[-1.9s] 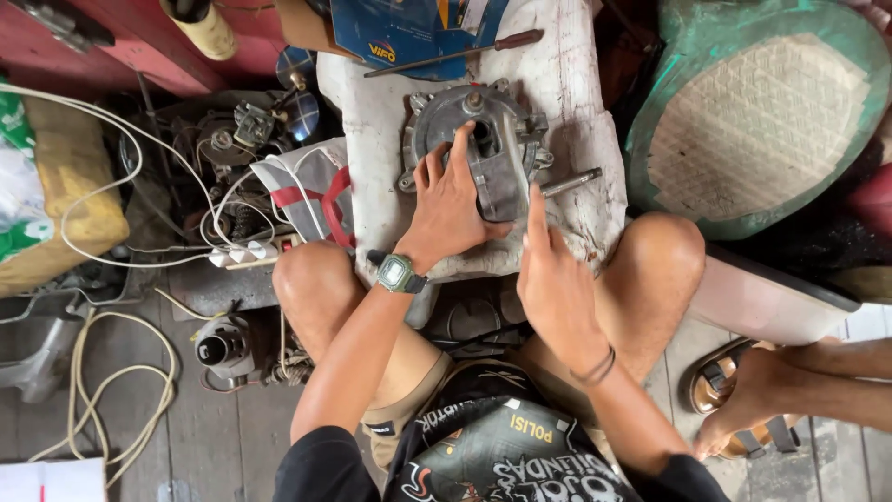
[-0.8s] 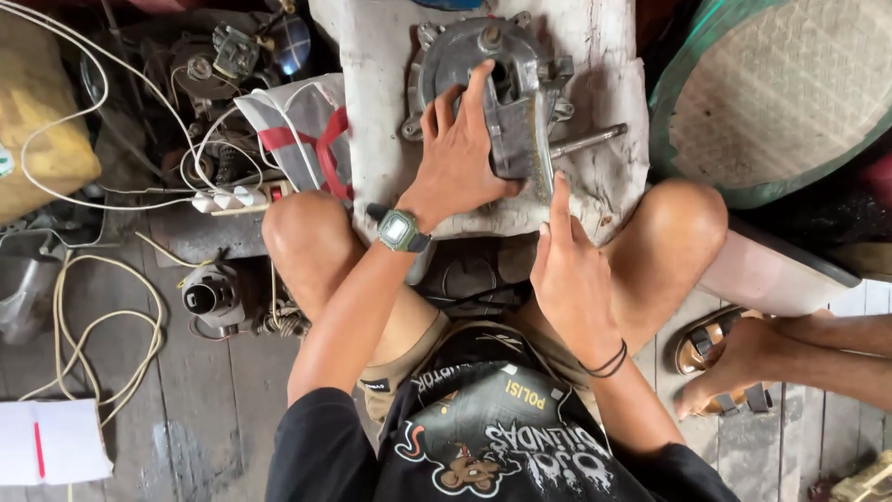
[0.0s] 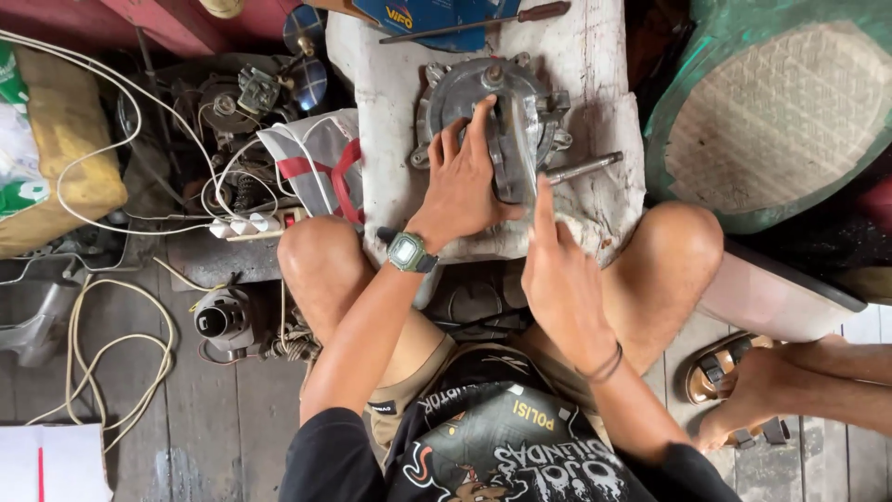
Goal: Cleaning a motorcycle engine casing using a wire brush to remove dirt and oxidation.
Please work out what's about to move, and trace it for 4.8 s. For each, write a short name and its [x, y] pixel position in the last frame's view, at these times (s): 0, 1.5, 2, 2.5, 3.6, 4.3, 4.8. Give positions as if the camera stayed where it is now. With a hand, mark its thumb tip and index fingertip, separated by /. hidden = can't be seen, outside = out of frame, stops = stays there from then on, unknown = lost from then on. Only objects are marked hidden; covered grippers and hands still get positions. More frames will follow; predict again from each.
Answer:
wire brush with red handle: [530, 165] [539, 161] [538, 167] [535, 178] [554, 185] [637, 116] [629, 110]
left hand: [519, 212]/[487, 100] [522, 208]/[485, 92] [522, 206]/[484, 93] [519, 208]/[487, 98] [523, 205]/[493, 97] [522, 205]/[489, 93] [496, 231]/[466, 111]
right hand: [535, 244]/[548, 178] [549, 238]/[553, 178] [546, 248]/[551, 183] [542, 255]/[554, 192] [556, 256]/[573, 199] [611, 162]/[647, 119] [614, 160]/[637, 113]

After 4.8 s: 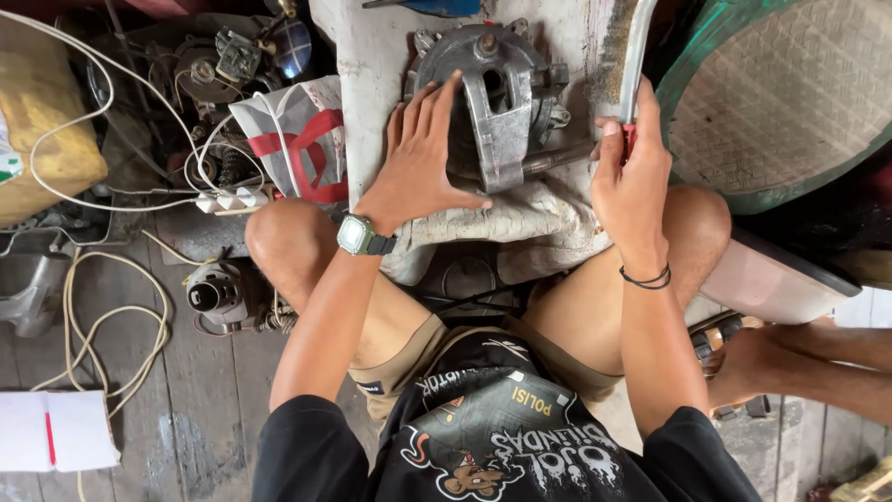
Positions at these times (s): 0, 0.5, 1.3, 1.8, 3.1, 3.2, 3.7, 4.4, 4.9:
wire brush with red handle: [630, 72] [622, 31] [591, 16] [612, 93] [553, 86] [558, 81] [562, 87] [562, 71] [570, 73]
left hand: [488, 207]/[453, 75] [450, 164]/[417, 76] [436, 160]/[417, 65] [509, 194]/[460, 61] [515, 185]/[486, 62] stops
right hand: [613, 129]/[639, 76] [611, 65]/[631, 1] [582, 50]/outside [591, 160]/[622, 107] [556, 168]/[567, 105] [560, 158]/[574, 95] [560, 161]/[579, 103] [558, 144]/[578, 85] [570, 142]/[583, 83]

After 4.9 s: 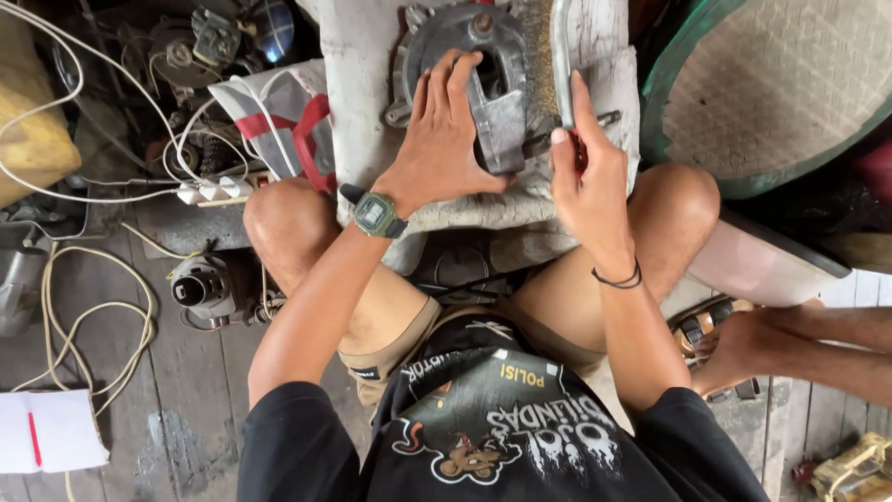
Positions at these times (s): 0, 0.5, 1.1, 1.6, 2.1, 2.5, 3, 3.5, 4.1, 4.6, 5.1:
wire brush with red handle: [560, 67] [557, 77] [531, 150] [529, 143] [527, 146] [526, 142] [524, 139] [528, 139] [532, 83] [537, 68] [534, 88]
left hand: [501, 178]/[472, 58] [501, 180]/[472, 60] [504, 183]/[474, 54] [507, 183]/[472, 51] [508, 182]/[470, 50] [511, 187]/[473, 55] [505, 183]/[472, 58] [508, 174]/[470, 48] [509, 177]/[473, 44] stops
right hand: [560, 138]/[573, 77] [554, 153]/[572, 94] [536, 219]/[545, 163] [540, 220]/[546, 159] [541, 220]/[545, 159] [539, 222]/[545, 159] [538, 225]/[540, 161] [536, 218]/[543, 155] [539, 169]/[550, 98] [544, 156]/[554, 87] [541, 176]/[552, 105]

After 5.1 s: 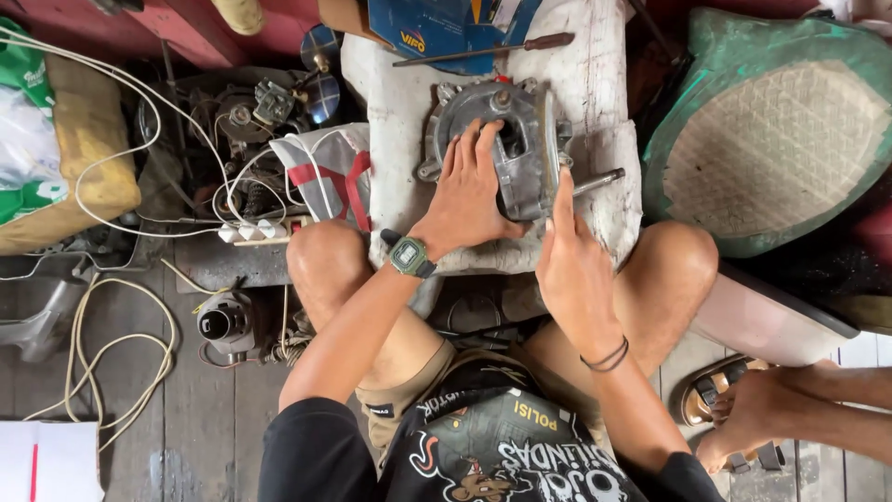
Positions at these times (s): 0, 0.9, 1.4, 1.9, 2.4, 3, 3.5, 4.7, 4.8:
wire brush with red handle: [551, 156] [561, 192] [539, 159] [541, 159] [543, 154] [543, 178] [539, 194] [542, 192] [538, 160]
right hand: [556, 231]/[566, 170] [565, 258]/[577, 204] [543, 229]/[554, 172] [546, 230]/[557, 171] [546, 223]/[555, 164] [548, 247]/[559, 190] [546, 262]/[551, 206] [552, 264]/[557, 205] [547, 230]/[556, 170]

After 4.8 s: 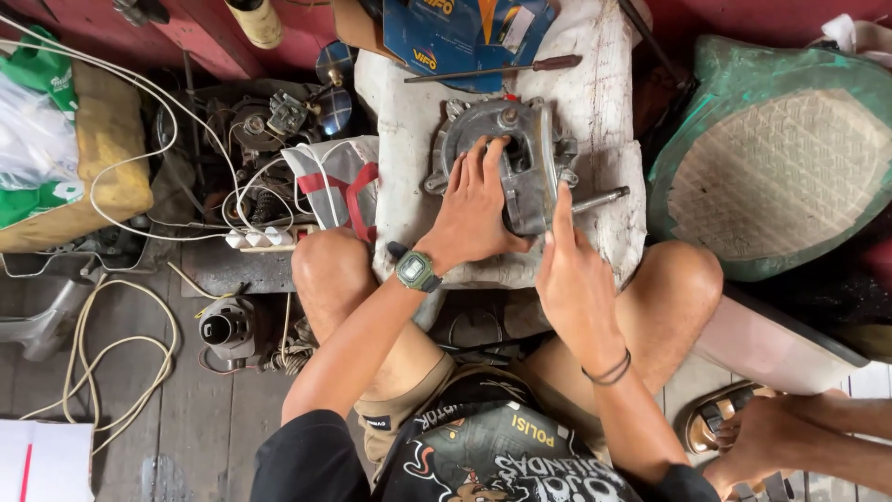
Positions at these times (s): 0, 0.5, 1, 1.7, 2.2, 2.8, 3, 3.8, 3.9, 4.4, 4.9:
wire brush with red handle: [548, 173] [557, 166] [547, 178] [545, 168] [546, 160] [554, 180] [556, 217] [564, 148] [557, 175] [546, 170] [542, 167]
right hand: [555, 242]/[565, 183] [562, 238]/[572, 179] [556, 252]/[562, 192] [550, 241]/[559, 182] [549, 234]/[559, 174] [555, 250]/[568, 194] [559, 282]/[572, 228] [565, 216]/[579, 160] [556, 244]/[571, 188] [547, 240]/[558, 182] [544, 234]/[556, 177]

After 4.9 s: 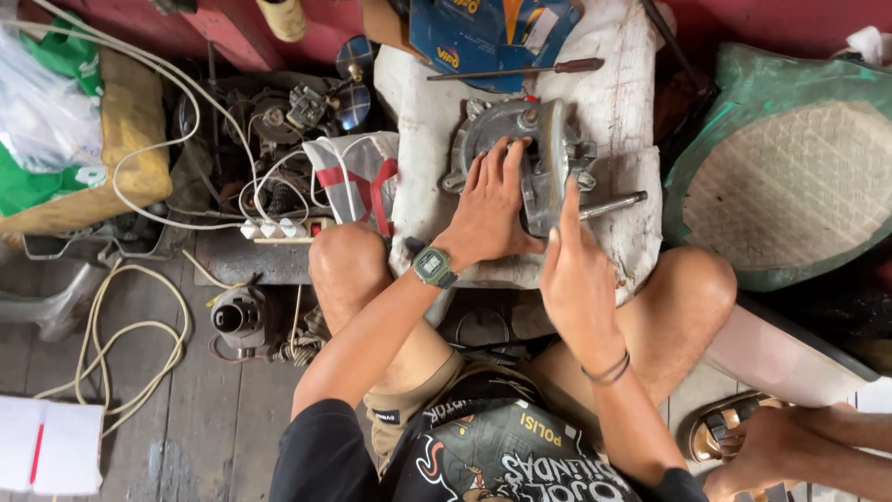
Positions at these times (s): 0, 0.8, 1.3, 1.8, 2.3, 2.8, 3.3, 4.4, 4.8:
wire brush with red handle: [559, 167] [568, 191] [577, 181] [594, 185] [597, 203] [579, 202] [581, 219] [559, 154] [569, 203]
right hand: [558, 235]/[573, 179] [573, 261]/[583, 205] [579, 252]/[592, 194] [589, 248]/[605, 193] [594, 266]/[609, 215] [576, 269]/[596, 215] [587, 294]/[614, 240] [571, 220]/[577, 181] [575, 262]/[585, 225]

